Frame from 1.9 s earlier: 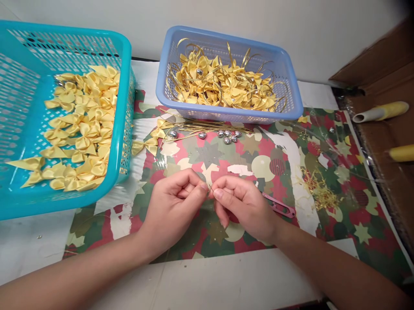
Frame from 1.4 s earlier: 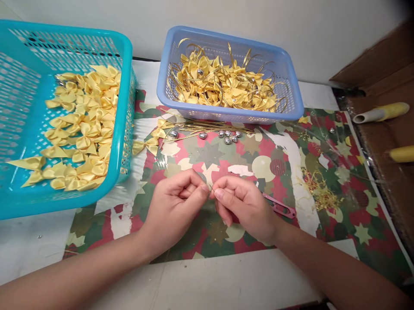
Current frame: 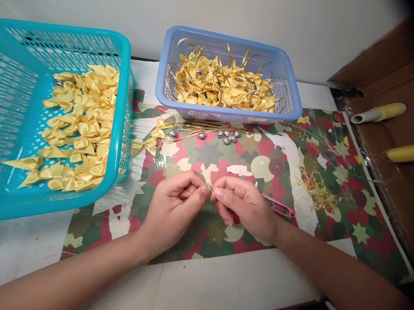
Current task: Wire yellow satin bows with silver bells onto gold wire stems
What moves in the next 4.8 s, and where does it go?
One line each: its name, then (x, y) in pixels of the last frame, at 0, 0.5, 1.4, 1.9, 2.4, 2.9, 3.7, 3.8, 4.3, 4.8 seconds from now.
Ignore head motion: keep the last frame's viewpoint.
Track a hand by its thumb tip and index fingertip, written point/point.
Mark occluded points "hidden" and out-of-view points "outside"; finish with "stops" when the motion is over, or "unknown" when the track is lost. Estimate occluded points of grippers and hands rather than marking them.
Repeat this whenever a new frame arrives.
thin gold wire strand: (210, 190) (210, 189) (209, 189) (212, 183) (218, 182) (215, 180) (213, 182) (213, 183) (211, 185) (211, 186)
left hand: (206, 187)/(203, 201) (204, 187)/(203, 200) (200, 186)/(201, 201) (205, 182)/(203, 197) (215, 180)/(212, 192) (210, 174)/(211, 189) (208, 180)/(195, 202) (209, 180)/(193, 203) (208, 182)/(197, 203) (206, 183)/(193, 202)
right hand: (215, 190)/(214, 203) (215, 189)/(213, 202) (214, 188)/(211, 201) (217, 182)/(215, 196) (221, 178)/(219, 192) (222, 180)/(220, 193) (219, 183)/(216, 196) (219, 183)/(216, 196) (216, 187)/(213, 199) (214, 188)/(212, 199)

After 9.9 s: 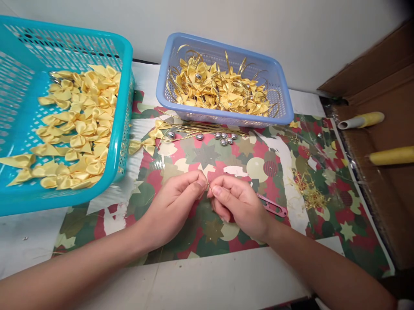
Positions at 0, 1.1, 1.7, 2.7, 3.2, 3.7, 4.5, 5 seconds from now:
left hand: (204, 179)/(197, 201) (204, 178)/(198, 199) (204, 183)/(198, 200) (204, 183)/(200, 200) (207, 181)/(203, 200) (203, 186)/(201, 198) (207, 183)/(207, 190) (206, 185)/(205, 195)

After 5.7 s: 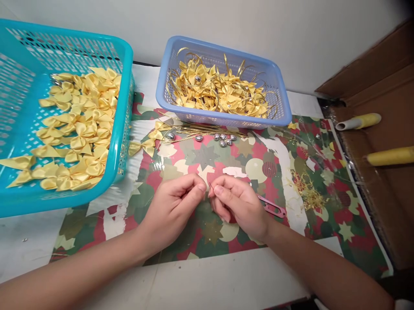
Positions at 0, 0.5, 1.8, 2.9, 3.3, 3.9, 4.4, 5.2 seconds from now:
left hand: (203, 182)/(200, 202) (208, 184)/(209, 195) (206, 189)/(204, 202) (205, 185)/(202, 201) (206, 186)/(202, 201) (205, 186)/(199, 203) (206, 185)/(200, 202) (207, 184)/(204, 200)

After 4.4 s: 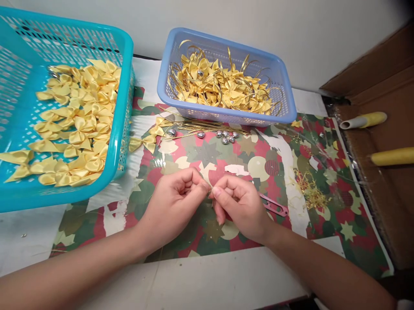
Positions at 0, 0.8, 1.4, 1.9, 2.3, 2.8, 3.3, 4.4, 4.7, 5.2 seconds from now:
left hand: (208, 182)/(202, 200) (209, 181)/(205, 198) (209, 179)/(207, 194) (210, 179)/(209, 190) (212, 181)/(214, 189) (213, 181)/(214, 188) (213, 180)/(215, 188) (212, 181)/(213, 191) stops

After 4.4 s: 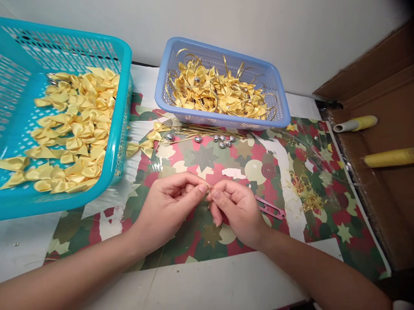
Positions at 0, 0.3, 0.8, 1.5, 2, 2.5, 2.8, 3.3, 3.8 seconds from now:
thin gold wire strand: (210, 189) (209, 189) (210, 189) (209, 190) (209, 190) (209, 191) (209, 191) (214, 193) (215, 199)
left hand: (210, 185)/(210, 195) (209, 186)/(209, 196) (209, 187)/(211, 197) (209, 189)/(213, 196) (208, 188)/(209, 196) (206, 188)/(208, 197) (207, 188)/(208, 197) (209, 190)/(210, 200) (217, 195)/(217, 208)
right hand: (211, 189)/(208, 203) (211, 190)/(209, 204) (211, 190)/(209, 202) (212, 190)/(210, 204) (213, 190)/(210, 204) (212, 190)/(209, 205) (210, 192)/(209, 205) (228, 185)/(227, 191) (223, 198)/(217, 208)

